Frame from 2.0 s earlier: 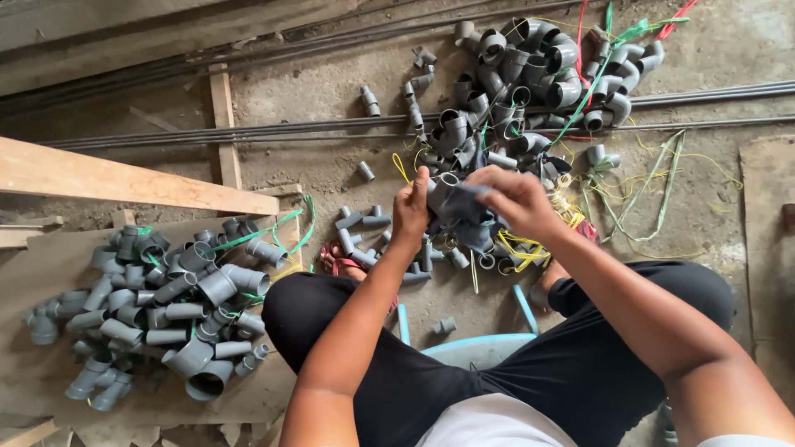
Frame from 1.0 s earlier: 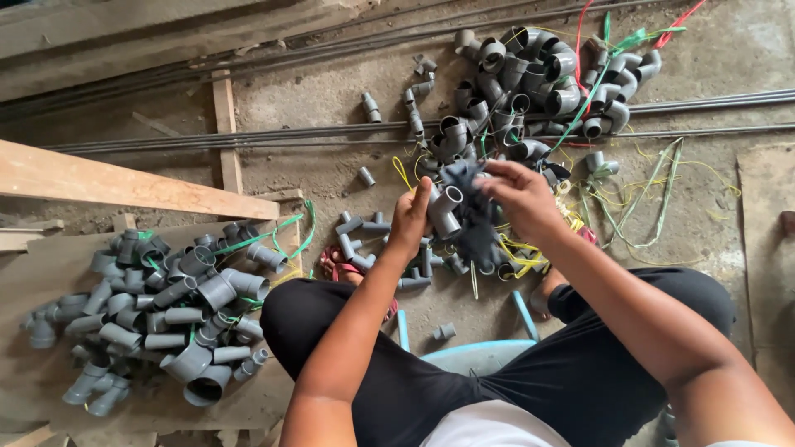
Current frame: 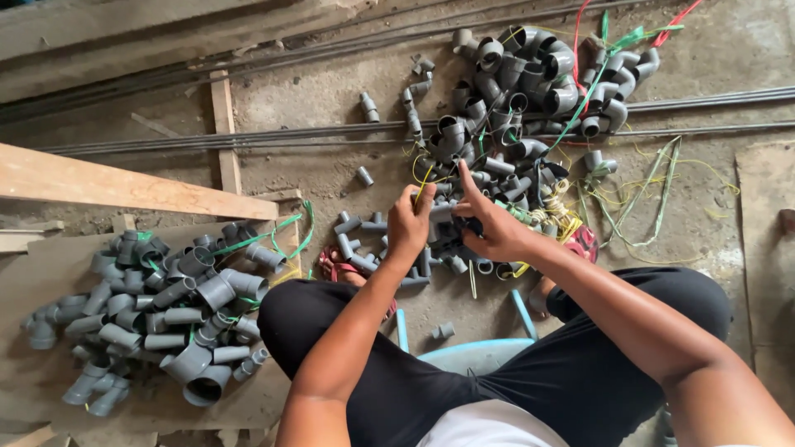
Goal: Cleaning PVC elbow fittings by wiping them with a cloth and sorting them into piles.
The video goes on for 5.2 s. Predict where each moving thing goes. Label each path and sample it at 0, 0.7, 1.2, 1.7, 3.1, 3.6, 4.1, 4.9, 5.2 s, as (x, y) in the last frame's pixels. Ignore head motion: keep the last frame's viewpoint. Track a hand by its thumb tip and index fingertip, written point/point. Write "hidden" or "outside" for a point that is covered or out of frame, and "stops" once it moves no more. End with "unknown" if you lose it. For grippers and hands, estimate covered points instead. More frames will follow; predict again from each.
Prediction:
dark blue-grey cloth: (466, 233) (476, 261) (472, 258) (483, 261) (493, 228) (484, 250) (492, 257) (501, 234) (495, 236)
grey PVC tee fitting: (442, 209) (446, 218) (446, 223) (448, 226) (412, 219) (420, 236) (450, 218) (472, 179) (461, 187)
looped yellow string: (424, 183) (433, 192) (432, 195) (440, 184) (383, 172) (396, 183) (437, 181) (439, 196) (445, 208)
left hand: (431, 188)/(426, 200) (441, 191)/(429, 202) (441, 192)/(433, 199) (446, 196)/(433, 221) (406, 178)/(430, 205) (411, 190)/(465, 199) (417, 190)/(458, 168) (442, 198)/(440, 201) (436, 200)/(434, 206)
right hand: (465, 231)/(461, 163) (466, 235)/(466, 172) (464, 242)/(467, 165) (470, 246)/(455, 177) (490, 210)/(473, 178) (461, 224)/(453, 190) (462, 217)/(460, 204) (492, 177)/(488, 177) (478, 195)/(476, 191)

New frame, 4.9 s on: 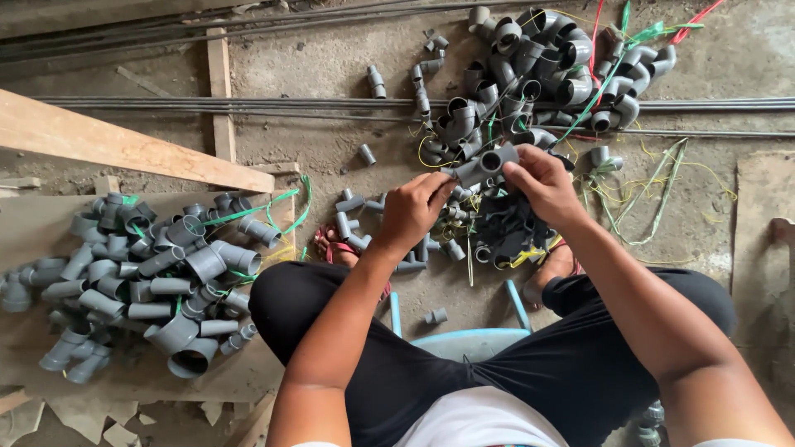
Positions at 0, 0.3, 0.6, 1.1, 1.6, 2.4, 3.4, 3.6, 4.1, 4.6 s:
dark blue-grey cloth: (509, 223) (504, 226) (500, 222) (506, 221) (558, 182) (550, 208) (524, 239) (510, 267) (469, 321) (474, 312)
grey PVC tee fitting: (487, 165) (476, 173) (468, 177) hidden hidden (383, 176) (395, 184) stops
looped yellow string: (450, 180) (454, 193) (458, 204) (463, 219) (385, 131) (267, 125) (203, 161) (204, 156) (215, 149) (220, 141)
left hand: (453, 183)/(451, 185) (446, 184)/(442, 190) (430, 184)/(431, 143) (465, 230)/(456, 221) (373, 156)/(392, 170) (304, 152)/(333, 161) (238, 162)/(270, 158) (239, 159)/(270, 160) (256, 154)/(287, 158) (262, 148)/(293, 153)
right hand: (506, 165)/(502, 164) (490, 182)/(488, 178) (482, 197)/(495, 188) (495, 190)/(487, 189) (542, 138)/(549, 122) (499, 224)/(498, 225) (477, 245)/(479, 243) (469, 289)/(479, 292) (447, 358)/(425, 355) (449, 331)/(428, 316)

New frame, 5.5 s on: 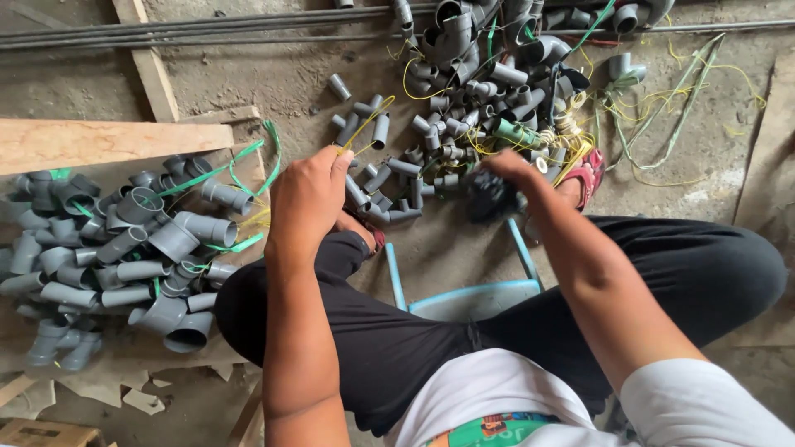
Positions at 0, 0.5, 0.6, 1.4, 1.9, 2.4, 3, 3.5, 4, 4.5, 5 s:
dark blue-grey cloth: (489, 195) (505, 143) (499, 144) (498, 63) (519, 41) (507, 35) (472, 76) (480, 69) (586, 159) (539, 199) (550, 116)
grey PVC tee fitting: hidden hidden hidden hidden hidden hidden hidden hidden (548, 116) (498, 148) (475, 152)
looped yellow string: (369, 122) (368, 121) (353, 115) (314, 100) (313, 102) (306, 100) (312, 100) (262, 80) (358, 96) (441, 113) (466, 128)
left hand: (346, 155)/(339, 169) (347, 147)/(342, 151) (330, 147)/(328, 153) (300, 130)/(298, 117) (299, 137)/(300, 125) (297, 139)/(296, 129) (303, 138)/(300, 130) (306, 134)/(328, 132) (397, 148)/(438, 152) (462, 140)/(457, 167) (465, 162)/(443, 151)
right hand: (474, 168)/(486, 171) (501, 94)/(504, 76) (482, 99)/(483, 77) (437, 53)/(420, 35) (461, 37)/(437, 14) (449, 33)/(423, 17) (408, 94)/(393, 74) (430, 95)/(429, 81) (559, 129)/(574, 114) (515, 165)/(533, 154) (609, 42)/(613, 31)

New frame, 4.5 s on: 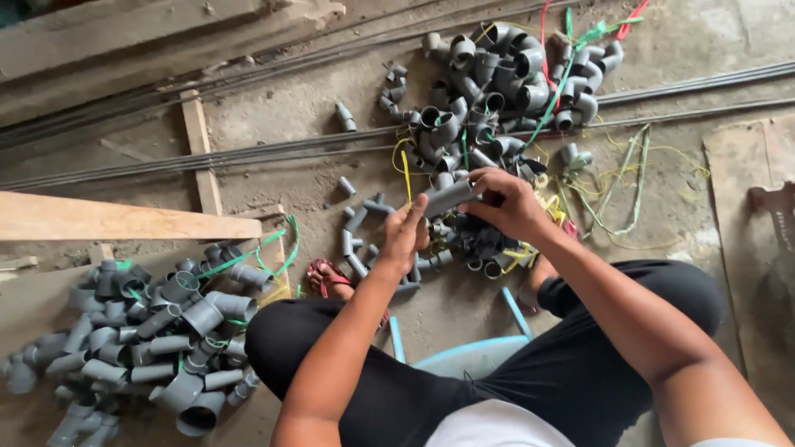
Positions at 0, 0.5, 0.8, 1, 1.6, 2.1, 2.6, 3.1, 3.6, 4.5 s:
dark blue-grey cloth: (484, 230) (497, 179) (438, 197) (434, 197) (440, 213) (480, 170) (459, 193) (439, 200) (449, 179) (445, 213)
grey PVC tee fitting: (450, 196) (438, 205) hidden hidden hidden (460, 188) (443, 199) (427, 209) (412, 218) (421, 216)
looped yellow string: (406, 176) (429, 188) (410, 185) (408, 188) (404, 172) (406, 172) (408, 171) (398, 182) (388, 193) (403, 181)
left hand: (424, 194)/(424, 216) (429, 211)/(415, 208) (413, 207)/(404, 220) (410, 210)/(399, 221) (420, 200)/(408, 188) (463, 220)/(440, 207) (432, 198)/(437, 212) (404, 200)/(407, 229) (401, 199)/(422, 224) (418, 199)/(419, 219)
right hand: (462, 206)/(473, 196) (523, 124)/(527, 118) (451, 173)/(445, 158) (445, 186)/(441, 162) (442, 193)/(424, 195) (444, 177)/(434, 174) (438, 191)/(434, 184) (450, 194)/(447, 189) (457, 176)/(470, 186) (425, 214)/(419, 189)

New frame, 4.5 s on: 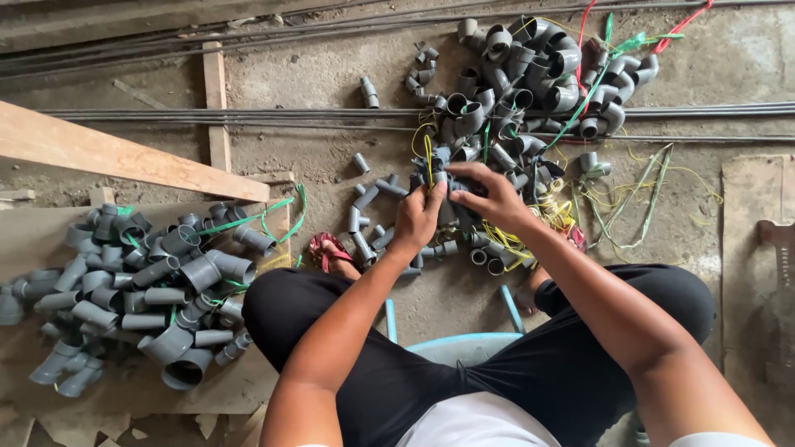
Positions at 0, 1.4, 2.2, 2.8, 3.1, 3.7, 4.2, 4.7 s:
dark blue-grey cloth: (470, 199) (476, 220) (488, 175) (449, 211) (477, 192) (492, 179) (483, 225) (493, 236)
grey PVC tee fitting: (443, 199) (473, 177) (446, 206) (448, 202) (449, 200) (476, 182) (460, 185) (462, 186)
looped yellow string: (430, 161) (462, 169) (451, 174) (435, 167) (420, 168) (449, 161) stops
left hand: (444, 182)/(439, 202) (468, 198)/(456, 186) (458, 206)/(437, 214) (447, 198)/(430, 214) (460, 208)/(450, 201) (468, 200)/(456, 199) (465, 207)/(451, 209) (451, 195)/(449, 198)
right hand: (449, 198)/(446, 172) (488, 166)/(474, 180) (479, 168)/(457, 152) (450, 216)/(445, 181) (483, 168)/(475, 172) (513, 149)/(499, 152) (474, 170)/(467, 185) (472, 181)/(469, 185)

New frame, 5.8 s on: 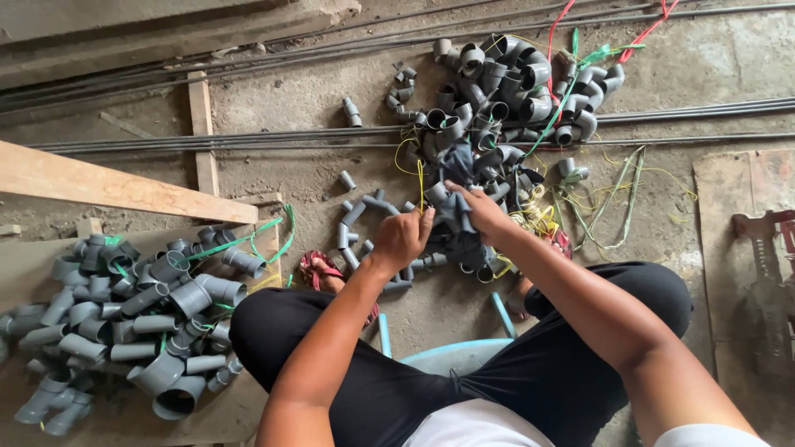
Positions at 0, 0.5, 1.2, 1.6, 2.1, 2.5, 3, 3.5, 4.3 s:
dark blue-grey cloth: (460, 211) (466, 205) (483, 181) (470, 189) (468, 183) (481, 196) (470, 196) (469, 193) (464, 206)
grey PVC tee fitting: (443, 201) (446, 216) (450, 199) (444, 218) (440, 211) (418, 202) (417, 203) (414, 201) (422, 205)
looped yellow string: (421, 184) (427, 189) (443, 188) (419, 193) (419, 185) (379, 177) (376, 178) (368, 180) (378, 182)
left hand: (434, 214)/(419, 230) (463, 246)/(443, 232) (461, 228)/(440, 220) (435, 212)/(446, 237) (436, 211)/(433, 217) (398, 193)/(403, 211) (402, 194)/(405, 209) (398, 191)/(401, 206) (406, 192)/(409, 199)
right hand: (441, 182)/(446, 201) (469, 165)/(452, 175) (458, 180)/(459, 193) (449, 179)/(454, 180) (449, 174)/(448, 188) (467, 179)/(470, 158) (463, 196)/(454, 173) (468, 178)/(459, 170) (474, 176)/(468, 186)

